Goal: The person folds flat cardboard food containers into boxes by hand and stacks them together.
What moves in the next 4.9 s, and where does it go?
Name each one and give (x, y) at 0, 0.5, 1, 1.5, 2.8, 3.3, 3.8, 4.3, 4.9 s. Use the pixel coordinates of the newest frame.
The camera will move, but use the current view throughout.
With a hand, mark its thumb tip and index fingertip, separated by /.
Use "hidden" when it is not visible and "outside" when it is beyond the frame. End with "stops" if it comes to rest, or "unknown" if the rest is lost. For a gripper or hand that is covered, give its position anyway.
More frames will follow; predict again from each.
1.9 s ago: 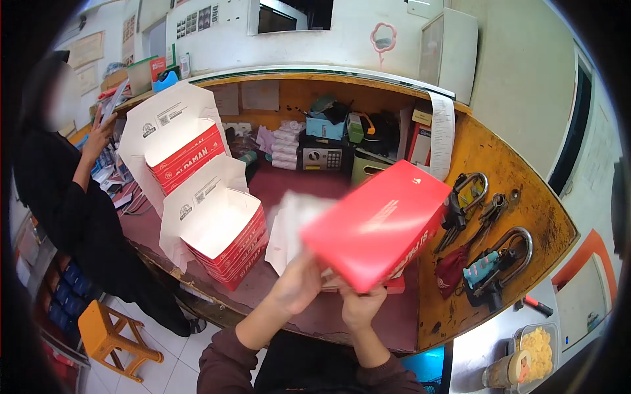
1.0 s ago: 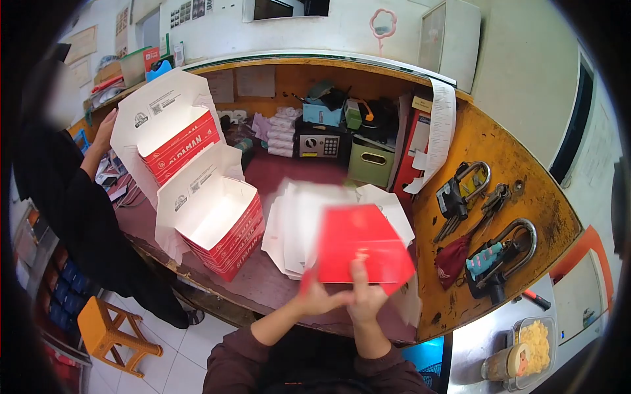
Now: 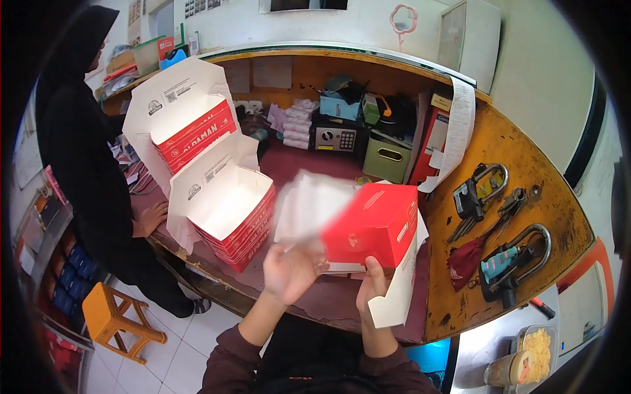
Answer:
red and white cardboard food box: (373, 229) (372, 227) (371, 241) (206, 192) (211, 207) (221, 197) (226, 196) stops
red and white cardboard food box: hidden hidden hidden (365, 216) (365, 216) (365, 216) (355, 220) (340, 179) (347, 215)
left hand: (290, 237)/(315, 244) (320, 250)/(330, 250) (322, 282)/(305, 248) (220, 251)/(212, 236) (199, 238)/(194, 222) (235, 240)/(210, 232) (351, 264)/(349, 248) (329, 216)/(332, 201) (361, 249)/(363, 234)
right hand: (367, 256)/(396, 233) (373, 259)/(402, 234) (343, 254)/(353, 231) (233, 242)/(242, 236) (210, 197)/(220, 196) (245, 158)/(252, 153) (383, 213)/(364, 208) (361, 254)/(354, 249) (389, 253)/(399, 243)

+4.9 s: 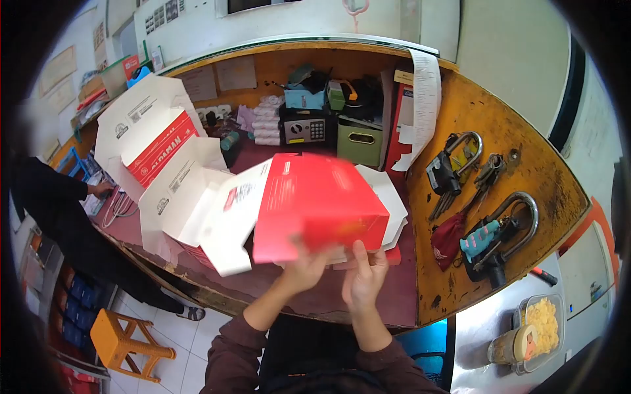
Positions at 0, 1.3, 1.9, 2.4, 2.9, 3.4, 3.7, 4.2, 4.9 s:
red and white cardboard food box: (311, 207) (326, 248) (319, 205) (317, 225) (305, 214) (295, 230) (295, 233) (161, 209) (156, 206)
left hand: (327, 240)/(328, 224) (259, 216)/(278, 216) (266, 247)/(292, 235) (301, 247)/(289, 223) (298, 241)/(308, 232) (288, 248)/(293, 259) (269, 253)/(254, 229) (185, 261)/(181, 253) (183, 255)/(183, 250)
right hand: (357, 242)/(367, 229) (347, 268)/(344, 249) (376, 241)/(370, 227) (374, 234)/(370, 219) (341, 239)/(347, 225) (313, 252)/(332, 225) (270, 265)/(272, 244) (181, 252)/(190, 243) (192, 241)/(194, 238)

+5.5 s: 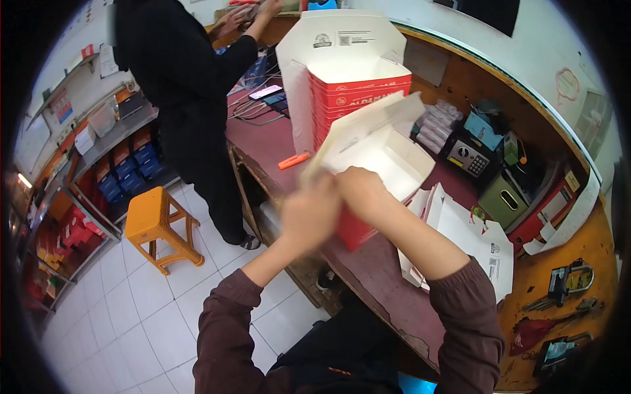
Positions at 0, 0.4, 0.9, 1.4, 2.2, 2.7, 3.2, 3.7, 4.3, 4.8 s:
red and white cardboard food box: (375, 163) (377, 168) (391, 171) (412, 176) stops
red and white cardboard food box: (471, 241) (471, 241) (471, 241) (470, 252) (485, 253) (522, 289) (485, 292) (510, 302) (500, 256) (512, 284)
left hand: (330, 201)/(334, 189) (371, 227)/(357, 184) (375, 216)/(357, 190) (456, 294)/(458, 276) (484, 292)/(491, 276) (500, 286)/(503, 270) (467, 253)/(469, 249) (475, 296)/(490, 313) (472, 281)/(479, 267) (467, 259)/(482, 270)
right hand: (343, 190)/(349, 188) (404, 142)/(404, 140) (436, 140)/(431, 144) (516, 299)/(500, 286) (506, 310)/(514, 306) (507, 326)/(524, 317) (498, 326)/(503, 304) (508, 326)/(518, 310) (513, 314)/(517, 303) (502, 306)/(520, 294)

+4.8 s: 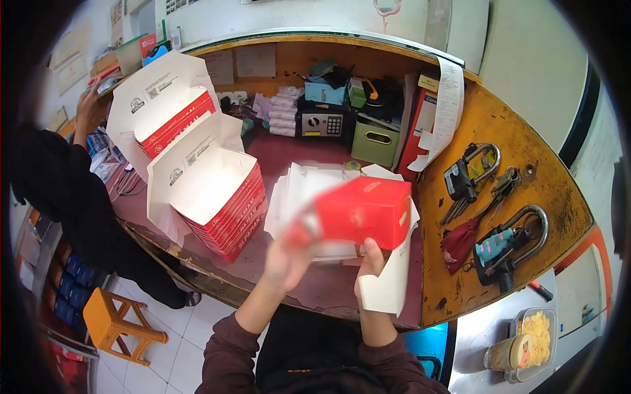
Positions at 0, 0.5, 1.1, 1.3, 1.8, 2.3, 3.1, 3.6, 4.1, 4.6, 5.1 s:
red and white cardboard food box: (363, 217) (351, 230) (182, 174) (185, 173) (187, 180) (198, 188) (209, 178) stops
red and white cardboard food box: (320, 187) (320, 187) (320, 187) (320, 187) (320, 187) (320, 187) (320, 187) (346, 206) (335, 159) (336, 201) (397, 228)
left hand: (291, 220)/(316, 221) (312, 260)/(291, 226) (190, 234)/(190, 227) (195, 231)/(194, 226) (197, 230)/(198, 222) (185, 225)/(182, 212) (221, 220)/(198, 209) (343, 243)/(339, 232) (325, 202)/(321, 182) (349, 239)/(357, 223) (335, 233)/(346, 218)
right hand: (370, 242)/(390, 220) (328, 240)/(341, 213) (185, 219)/(202, 208) (192, 212)/(207, 204) (185, 205)/(195, 202) (191, 190)/(205, 189) (269, 121)/(266, 125) (402, 226)/(371, 235) (367, 238)/(358, 234) (397, 248)/(398, 237) (346, 271)/(376, 247)

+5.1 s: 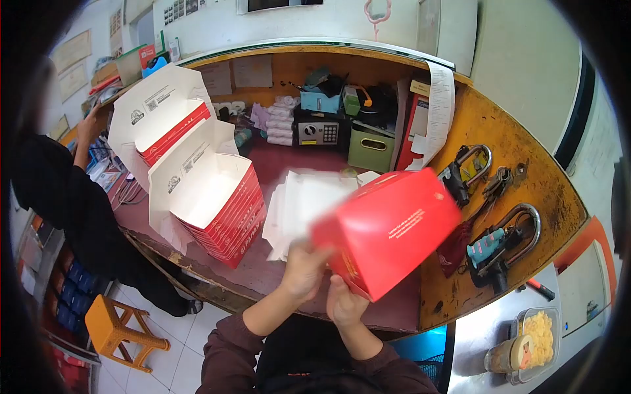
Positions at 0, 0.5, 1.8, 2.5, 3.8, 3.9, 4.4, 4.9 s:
red and white cardboard food box: (385, 231) (334, 239) (341, 206) (356, 238) (181, 182) (180, 182) (191, 182) (193, 189)
left hand: (325, 238)/(336, 224) (279, 216)/(288, 211) (320, 235)/(325, 227) (301, 257)/(293, 243) (184, 238)/(191, 230) (184, 237)/(191, 229) (183, 237)/(185, 220) (190, 225)/(176, 210)
right hand: (337, 275)/(366, 251) (405, 249)/(389, 238) (362, 241)/(370, 230) (324, 251)/(339, 226) (199, 220)/(201, 215) (199, 221)/(201, 216) (184, 210)/(186, 205) (198, 155)/(215, 150)

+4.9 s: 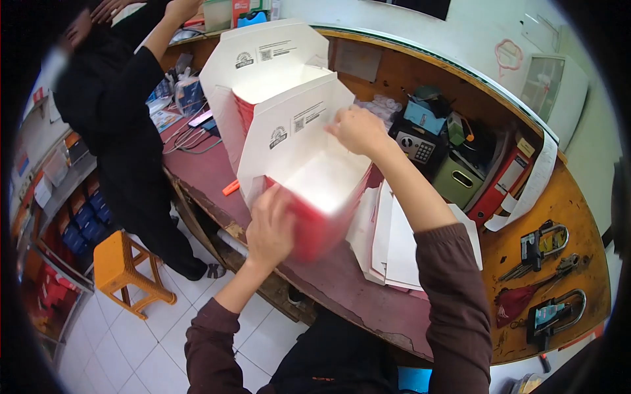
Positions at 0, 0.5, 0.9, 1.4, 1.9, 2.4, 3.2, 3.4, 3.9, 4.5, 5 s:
red and white cardboard food box: (311, 172) (317, 172) (325, 166) stops
red and white cardboard food box: (409, 246) (409, 246) (438, 246) (486, 202) (494, 253) (536, 301) (489, 289) (486, 283) (520, 297) (507, 269) (501, 272)
left hand: (297, 213)/(286, 192) (321, 217)/(295, 197) (412, 284)/(425, 254) (430, 220)/(430, 223) (456, 278)/(459, 263) (435, 227)/(475, 245) (418, 234)/(428, 237) (408, 224)/(409, 217) (449, 295)/(470, 288) (452, 280)/(458, 269) (445, 284)/(440, 277)
right hand: (322, 134)/(337, 134) (334, 131)/(344, 135) (449, 159)/(429, 159) (430, 289)/(413, 293) (489, 295)/(493, 292) (477, 311)/(495, 297) (470, 308)/(463, 287) (494, 304)/(484, 285) (485, 295)/(493, 283) (480, 288)/(484, 274) (471, 288)/(485, 275)

